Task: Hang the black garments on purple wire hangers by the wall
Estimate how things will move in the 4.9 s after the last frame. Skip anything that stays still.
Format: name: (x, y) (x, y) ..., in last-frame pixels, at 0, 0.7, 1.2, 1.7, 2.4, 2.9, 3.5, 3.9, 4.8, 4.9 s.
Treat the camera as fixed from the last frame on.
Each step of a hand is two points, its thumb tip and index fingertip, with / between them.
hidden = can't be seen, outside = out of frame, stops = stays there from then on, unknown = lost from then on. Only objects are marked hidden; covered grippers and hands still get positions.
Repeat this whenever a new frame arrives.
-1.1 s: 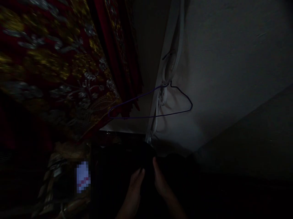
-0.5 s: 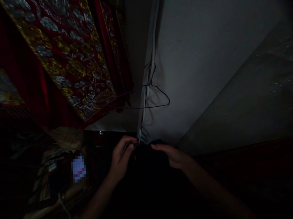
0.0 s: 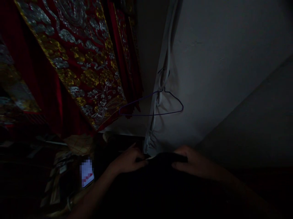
black garment: (158, 179) (162, 162) (145, 184) (150, 180) (146, 185) (140, 148) (153, 147) (163, 136) stops
purple wire hanger: (156, 103) (156, 103) (156, 103) (156, 103) (156, 103) (157, 105) (168, 104) (163, 103) stops
left hand: (148, 165)/(144, 168) (149, 173)/(152, 162) (117, 152)/(115, 156) unknown
right hand: (173, 167)/(174, 170) (173, 134)/(170, 130) (187, 191)/(192, 182) (175, 158)/(174, 161) (187, 177)/(179, 171) (167, 117)/(169, 121) (190, 125)/(188, 114) (207, 115)/(205, 114) unknown

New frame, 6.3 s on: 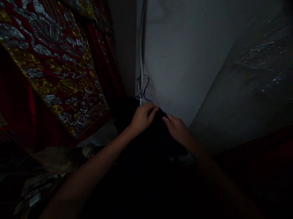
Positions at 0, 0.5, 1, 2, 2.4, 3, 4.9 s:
black garment: (149, 140) (151, 132) (139, 160) (142, 128) (142, 135) (139, 134) (140, 132)
purple wire hanger: (144, 108) (151, 99) (129, 143) (138, 100) (140, 107) stops
left hand: (158, 109)/(159, 112) (135, 106)/(137, 104) (130, 154)/(134, 156) (133, 123)/(136, 118) (139, 150)/(137, 151) (139, 159)/(136, 151) unknown
right hand: (162, 117)/(160, 121) (176, 113)/(170, 117) (156, 155)/(150, 146) (179, 92)/(175, 98) (179, 114)/(175, 116) (139, 154)/(142, 162) (144, 115)/(142, 121)

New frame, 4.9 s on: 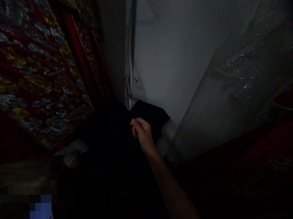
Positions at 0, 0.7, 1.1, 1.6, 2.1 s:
black garment: (128, 137) (122, 139) (120, 142) (134, 148) (130, 174)
right hand: (133, 119)/(131, 125) (125, 132)/(128, 137) (119, 167)/(123, 175) (138, 151)/(134, 147) (130, 157)/(126, 160)

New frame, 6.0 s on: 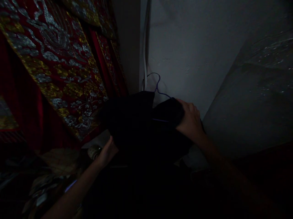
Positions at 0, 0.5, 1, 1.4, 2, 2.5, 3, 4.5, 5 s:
black garment: (144, 131) (139, 139) (136, 136) (145, 137) (143, 133) (144, 136) (146, 136) (146, 175) (152, 162)
purple wire hanger: (157, 106) (148, 111) (148, 111) (148, 111) (148, 111) (148, 111) (148, 111) (148, 111) (145, 112)
left hand: (116, 133)/(122, 133) (132, 152)/(133, 152) (116, 154)/(107, 150) (145, 162)/(145, 165) (150, 150)/(150, 145) (143, 118)/(142, 114) (150, 116)/(152, 117) (145, 144)/(146, 146) (138, 159)/(139, 162)
right hand: (172, 120)/(176, 100) (152, 148)/(151, 152) (144, 155)/(145, 164) (143, 154)/(144, 165) (158, 121)/(157, 127) (149, 120)/(148, 123) (154, 115)/(152, 119) (146, 150)/(142, 146) (157, 124)/(151, 118)

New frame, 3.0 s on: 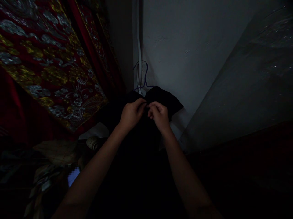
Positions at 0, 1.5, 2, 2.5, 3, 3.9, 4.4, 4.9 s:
black garment: (142, 125) (142, 161) (149, 149) (145, 142) (151, 134) (149, 128) (154, 131) (145, 124)
purple wire hanger: (144, 97) (144, 97) (139, 99) (157, 96) (163, 95) (148, 97) (146, 100) (143, 100)
left hand: (145, 105)/(148, 105) (141, 133)/(142, 135) (135, 147)/(136, 150) (119, 132)/(117, 136) (125, 119)/(121, 123) (119, 100)/(126, 96) (121, 93)/(124, 90) (115, 98)/(117, 97)
right hand: (149, 103)/(147, 108) (142, 139)/(138, 135) (153, 113)/(147, 107) (168, 109)/(171, 115) (176, 107)/(179, 114) (187, 106)/(191, 95) unknown

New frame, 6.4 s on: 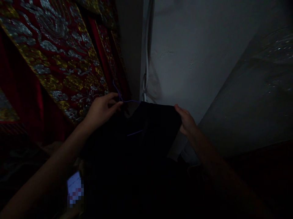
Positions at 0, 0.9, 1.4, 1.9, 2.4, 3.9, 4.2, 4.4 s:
black garment: (140, 137) (149, 130) (145, 127) (147, 130) (147, 131) (140, 128) (140, 125) (142, 124)
purple wire hanger: (128, 117) (145, 105) stops
left hand: (124, 103)/(123, 100) (142, 146)/(145, 138) (145, 155)/(145, 150) (144, 160)/(143, 154) (144, 161)/(144, 157) (116, 95)/(116, 96) (98, 102)/(97, 102) (100, 107)/(100, 105)
right hand: (174, 103)/(169, 110) (189, 106)/(185, 108) (154, 150)/(154, 149) (146, 156)/(147, 156) (145, 159)/(147, 168) (148, 128)/(149, 133) (149, 140)/(151, 146) (145, 144)/(148, 151)

